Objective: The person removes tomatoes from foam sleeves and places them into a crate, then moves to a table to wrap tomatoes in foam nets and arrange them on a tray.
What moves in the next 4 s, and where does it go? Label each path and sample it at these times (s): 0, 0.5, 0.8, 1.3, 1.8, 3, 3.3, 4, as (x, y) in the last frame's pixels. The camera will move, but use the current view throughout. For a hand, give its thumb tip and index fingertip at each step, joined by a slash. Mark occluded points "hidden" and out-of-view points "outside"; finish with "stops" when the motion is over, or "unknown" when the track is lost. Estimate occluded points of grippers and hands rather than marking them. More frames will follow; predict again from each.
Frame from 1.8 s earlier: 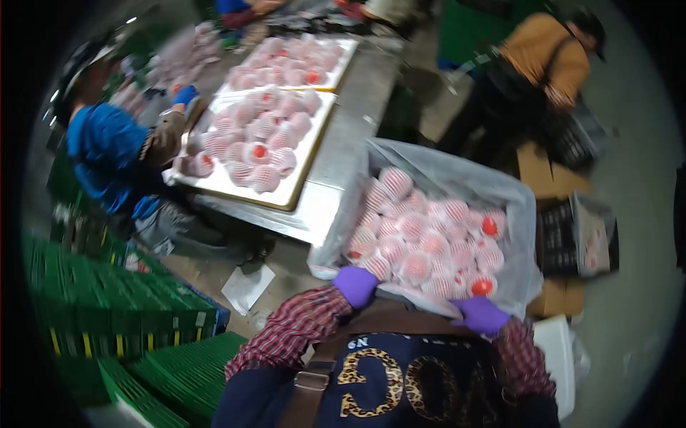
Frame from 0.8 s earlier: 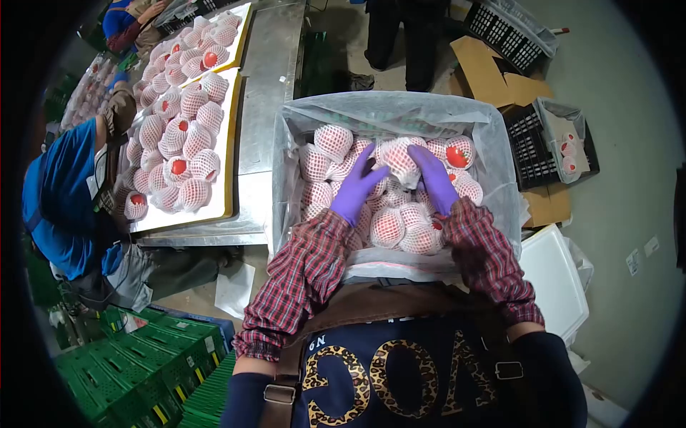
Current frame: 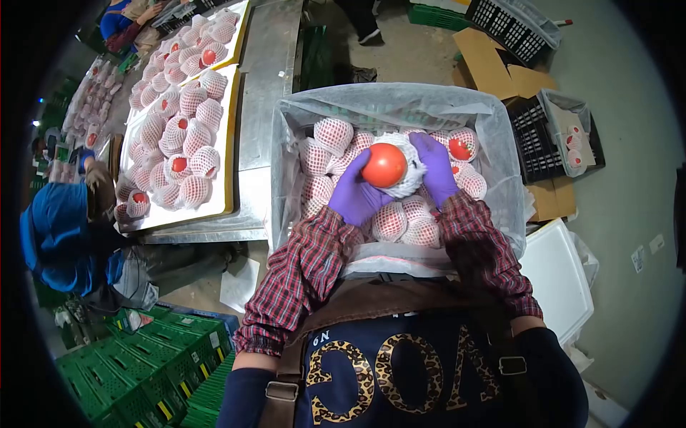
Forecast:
red tomato: (384, 165) (387, 164) (397, 170) (409, 150) (387, 153) (178, 153) (176, 167) (176, 167)
white foam net: (405, 167) (389, 190) (400, 200) (382, 182) (386, 175) (178, 153) (176, 167) (176, 167)
red tomato: hidden hidden hidden hidden hidden (366, 175) (364, 176) (365, 149)
white foam net: hidden hidden hidden hidden hidden (366, 175) (364, 176) (371, 150)
left hand: (363, 150)/(386, 148) (363, 147)/(387, 165) (377, 154)/(399, 174) (364, 161)/(374, 164) (377, 154)/(389, 146) (187, 151)/(172, 150) (299, 127)/(286, 117) (377, 154)/(356, 134)
right hand: (413, 142)/(402, 141) (376, 183)/(386, 142) (405, 149)/(395, 153) (419, 141)/(405, 136) (417, 142)/(405, 154) (373, 179)/(370, 154) (366, 190)/(362, 156) (401, 146)/(393, 141)

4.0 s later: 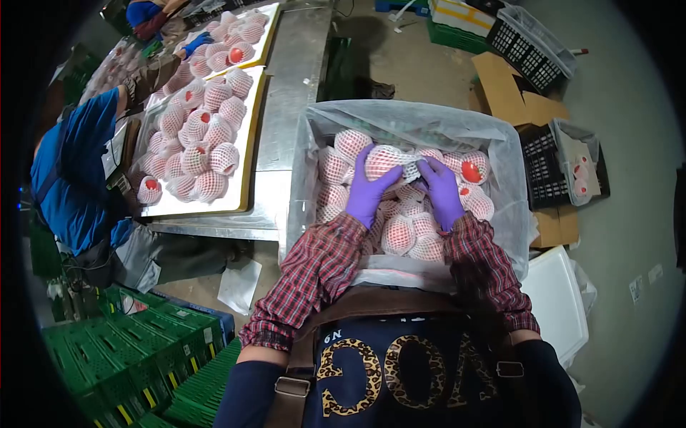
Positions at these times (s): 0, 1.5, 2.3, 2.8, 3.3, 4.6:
red tomato: (385, 164) (403, 162) (396, 166) (403, 172) (388, 181) (236, 54)
white foam net: (390, 165) (388, 181) (379, 181) (391, 192) (407, 180) (236, 54)
left hand: (397, 169)/(377, 148) (403, 177)/(402, 159) (374, 157)/(391, 157) (385, 168)/(402, 169) (369, 174)/(397, 163) (223, 49)/(231, 49)
right hand: (419, 164)/(411, 158) (429, 157)/(419, 163) (397, 182)/(409, 146) (396, 174)/(405, 149) (387, 223)/(383, 176) (388, 191)/(408, 166)

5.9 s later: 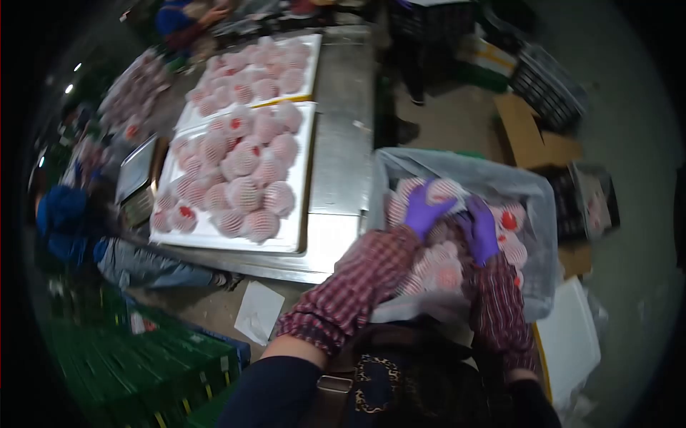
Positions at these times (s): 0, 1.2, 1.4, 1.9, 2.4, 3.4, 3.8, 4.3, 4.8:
red tomato: (443, 195) (449, 188) (455, 190) (480, 171) (500, 122) (474, 207) (458, 210) (449, 201) (447, 199)
white foam net: (445, 195) (449, 188) (455, 190) (480, 171) (500, 122) (474, 207) (458, 210) (462, 205) (438, 221)
left hand: (453, 202)/(441, 180) (432, 183)/(447, 186) (435, 188)/(448, 192) (443, 184)/(454, 188) (427, 166)/(468, 172) (419, 173)/(433, 180) (458, 199)/(455, 192) (456, 192)/(458, 188) (438, 184)/(453, 193)
right hand: (466, 207)/(464, 196) (450, 211)/(470, 175) (456, 213)/(473, 172) (471, 190)/(491, 164) (489, 139)/(510, 124) (467, 211)/(486, 198) (470, 196)/(467, 197) (482, 194)/(475, 188) (467, 207)/(475, 182)

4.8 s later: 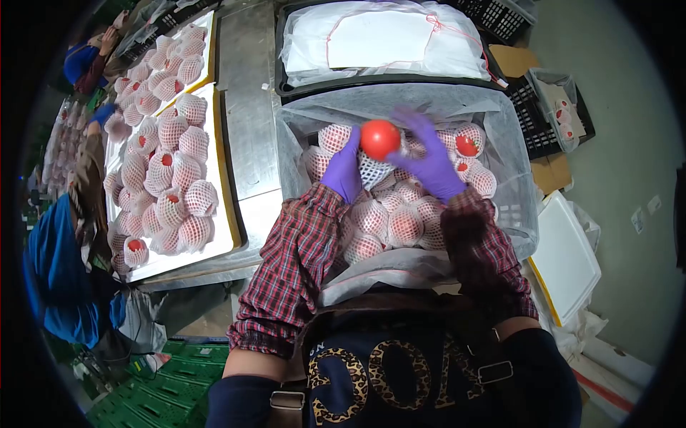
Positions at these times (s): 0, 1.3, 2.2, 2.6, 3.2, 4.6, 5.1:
red tomato: (379, 139) (408, 146) (192, 47) stops
white foam net: (375, 168) (413, 162) (192, 47) stops
red tomato: hidden hidden hidden (368, 150) (387, 143) (406, 136) (405, 142)
white foam net: hidden hidden hidden (368, 150) (391, 142) (371, 126) (375, 132)
left hand: (356, 128)/(381, 132) (368, 133)/(398, 129) (175, 47)/(186, 43) (328, 123)/(341, 116) (372, 127)/(384, 131) (390, 158)/(393, 135) (408, 170)/(391, 131)
right hand: (398, 146)/(401, 113) (412, 138)/(398, 126) (416, 170)/(419, 145) (369, 157)/(370, 131) (392, 166)/(402, 121) (433, 119)/(395, 136) (406, 132)/(407, 121)

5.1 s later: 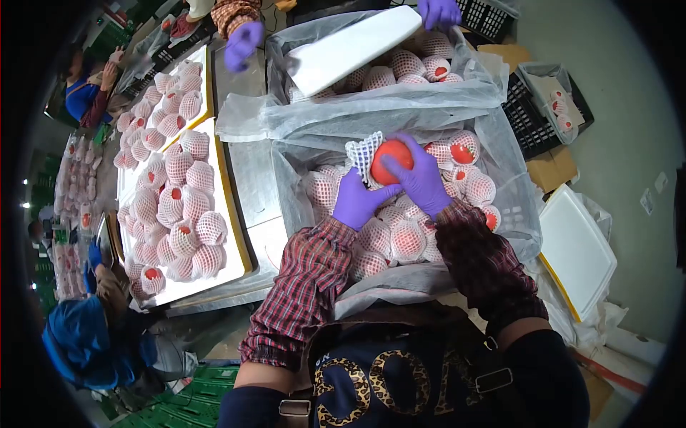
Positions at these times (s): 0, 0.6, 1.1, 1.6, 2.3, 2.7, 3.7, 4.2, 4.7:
red tomato: (391, 162) (388, 143) (373, 156) (374, 167) (383, 167) (200, 168) hidden hidden hidden
white foam net: (363, 155) (369, 170) (342, 152) (348, 157) (400, 171) (201, 166) hidden hidden hidden
red tomato: hidden hidden hidden hidden hidden hidden hidden (380, 174) (359, 162)
white foam net: hidden hidden hidden hidden hidden hidden hidden (380, 174) (359, 162)
left hand: (398, 187)/(379, 152) (357, 155)/(366, 155) (368, 163)/(359, 142) (390, 182)/(369, 150) (377, 170)/(381, 148) (203, 170)/(178, 157) (361, 160)/(349, 144) (371, 150)/(392, 150) (346, 142)/(363, 140)
right hand: (391, 152)/(392, 140) (389, 154)/(394, 130) (400, 148)/(386, 144) (373, 170)/(376, 147) (410, 147)/(404, 139) (396, 165)/(392, 164) (356, 197)/(347, 171) (383, 185)/(377, 137) (385, 180)/(382, 143)

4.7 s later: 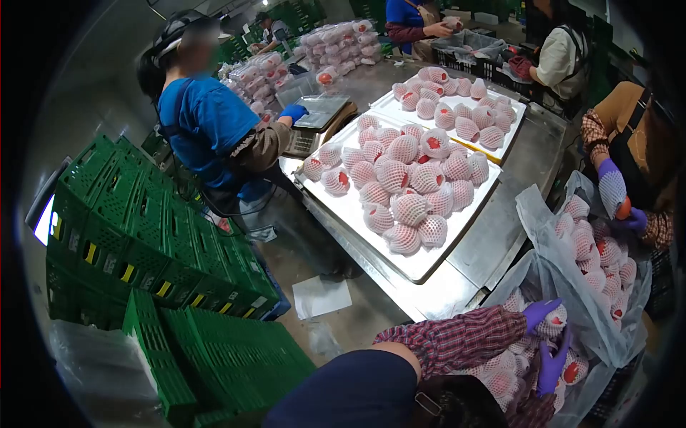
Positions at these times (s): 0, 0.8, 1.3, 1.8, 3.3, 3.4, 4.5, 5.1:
red tomato: (550, 319) (557, 333) (558, 335) (558, 327) (571, 328) (566, 326) (564, 338) (552, 263)
white foam net: (550, 319) (559, 333) (565, 343) (563, 335) (565, 309) (563, 310) (551, 351) (552, 263)
left hand: (560, 302)/(564, 310) (562, 326)/(564, 321) (567, 318)/(574, 324) (562, 309)/(566, 315) (567, 324)/(564, 318) (568, 329)/(567, 321) (567, 322)/(575, 337) (547, 278)/(552, 253)
right hand: (548, 344)/(568, 324) (554, 340)/(574, 325) (574, 343)/(575, 329) (571, 343)/(587, 331) (576, 338)/(565, 336) (575, 339)/(564, 337) (548, 351)/(553, 336) (569, 344)/(568, 336)

